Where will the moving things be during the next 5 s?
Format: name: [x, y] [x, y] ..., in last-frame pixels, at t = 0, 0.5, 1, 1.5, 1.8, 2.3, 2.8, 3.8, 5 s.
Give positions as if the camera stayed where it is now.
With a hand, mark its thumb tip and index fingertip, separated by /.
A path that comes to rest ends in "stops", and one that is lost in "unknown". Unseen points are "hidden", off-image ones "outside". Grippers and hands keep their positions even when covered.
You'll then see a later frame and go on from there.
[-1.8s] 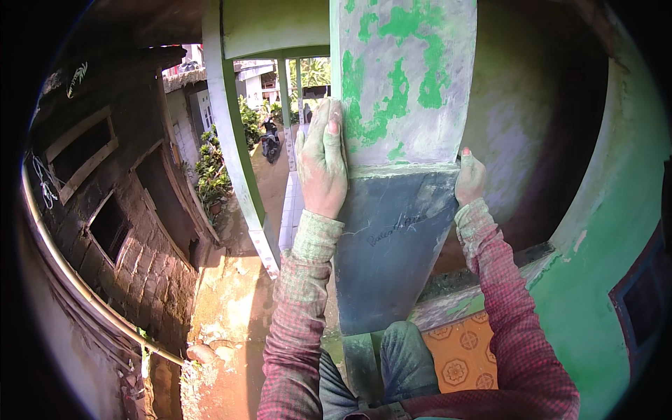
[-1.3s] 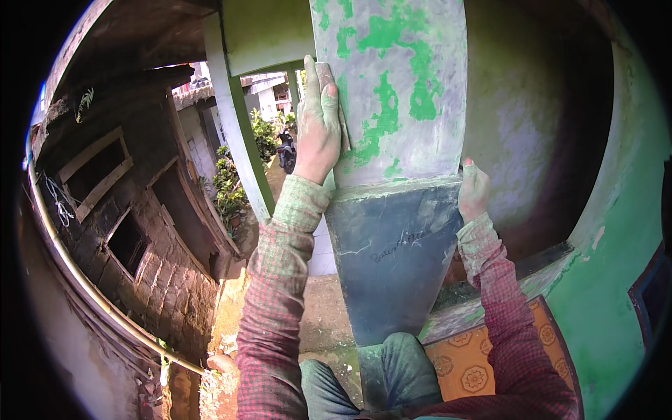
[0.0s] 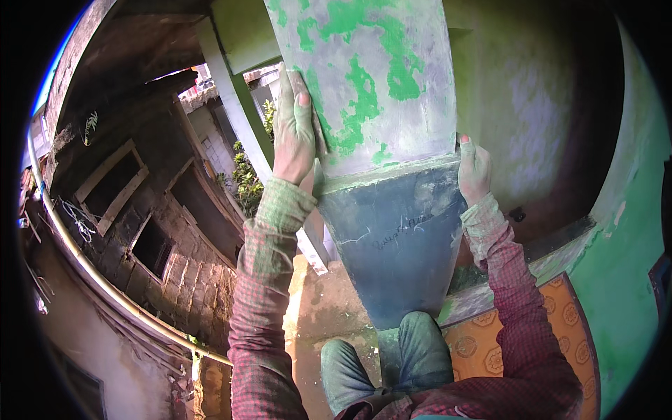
folded piece of sandpaper: [311, 112] [289, 70] [308, 108] [305, 101] [301, 93] [292, 69] [305, 92] [312, 76] [295, 33]
left hand: [301, 84]/[282, 56] [285, 48]/[257, 24] [307, 85]/[278, 60] [306, 76]/[271, 60] [303, 70]/[285, 64] [285, 41]/[284, 40] [313, 62]/[281, 60] [313, 48]/[295, 39] [336, 109]/[300, 83]
right hand: [465, 139]/[456, 152] [460, 139]/[451, 152] [465, 135]/[454, 147] [463, 137]/[456, 157] [463, 138]/[458, 159] [462, 139]/[456, 158] [467, 138]/[462, 159] [467, 136]/[461, 155] [262, 51]/outside

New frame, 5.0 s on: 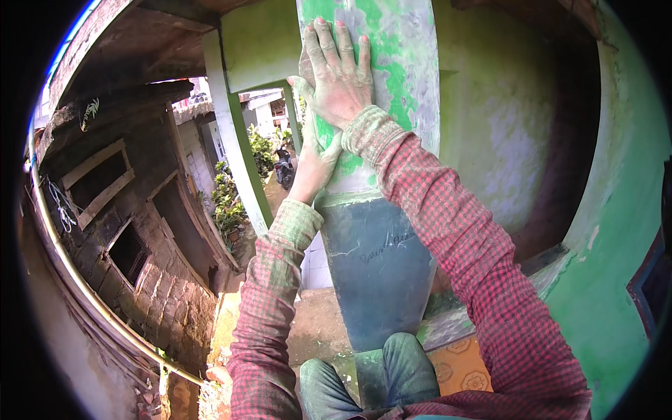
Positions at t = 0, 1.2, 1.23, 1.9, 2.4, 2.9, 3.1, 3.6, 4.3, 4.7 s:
folded piece of sandpaper: [323, 65] [342, 94] [343, 106] hidden hidden hidden hidden hidden hidden hidden
left hand: [345, 135]/[314, 109] [341, 212]/[322, 192] [340, 212]/[321, 193] [344, 208]/[323, 188] [347, 209]/[325, 186] [344, 205]/[335, 194] [335, 212]/[325, 201] [335, 209]/[324, 199] [338, 210]/[327, 200] [346, 208]/[333, 197]
right hand: [293, 75]/[310, 28] [321, 108]/[332, 67] [319, 111]/[331, 69] [328, 57]/[330, 20] [340, 35]/[341, 0] [344, 51]/[343, 15] [344, 131]/[343, 96] [331, 83]/[329, 52] [317, 72]/[329, 28] outside

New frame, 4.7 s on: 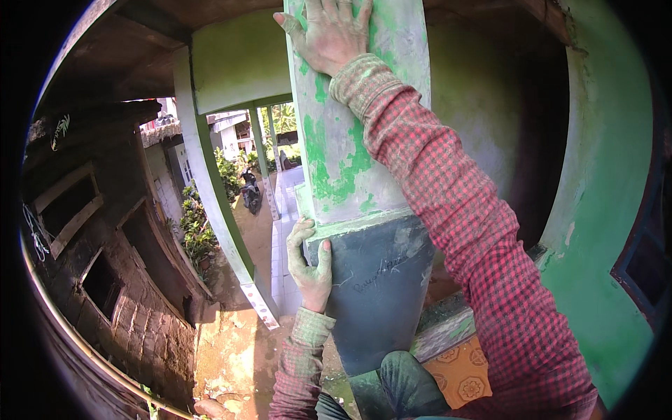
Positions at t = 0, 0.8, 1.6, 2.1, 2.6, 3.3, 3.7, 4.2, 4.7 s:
left hand: [325, 241]/[312, 231] [323, 243]/[308, 233] [320, 244]/[304, 234] [322, 251]/[305, 238] [335, 279]/[300, 256] [334, 232]/[287, 213] [305, 20]/[266, 43] [267, 41]/[288, 59] [266, 60]/[277, 71]
right hand: [282, 15]/outside [291, 40]/outside [316, 174]/[308, 132] [316, 162]/[314, 118] outside outside outside unknown

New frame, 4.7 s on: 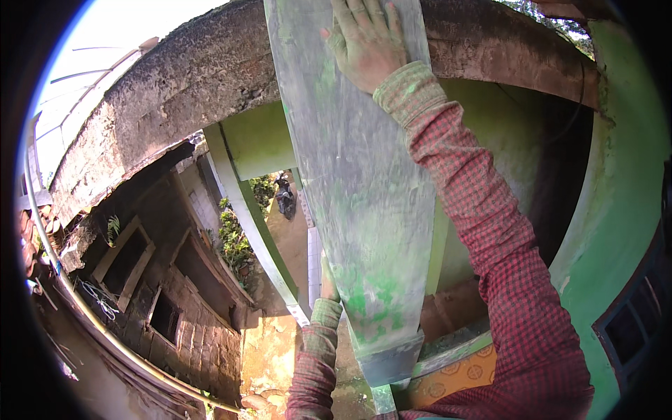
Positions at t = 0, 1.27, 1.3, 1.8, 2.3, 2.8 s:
left hand: [323, 256]/[330, 245] [363, 223]/[323, 174] [369, 216]/[330, 165] [360, 166]/[330, 127] [364, 140]/[345, 95] [364, 149]/[346, 105]
right hand: [319, 34]/outside [321, 206]/[315, 164] [322, 207]/[316, 165] [429, 226]/[435, 211] [423, 242]/[421, 234] [425, 241]/[420, 233]

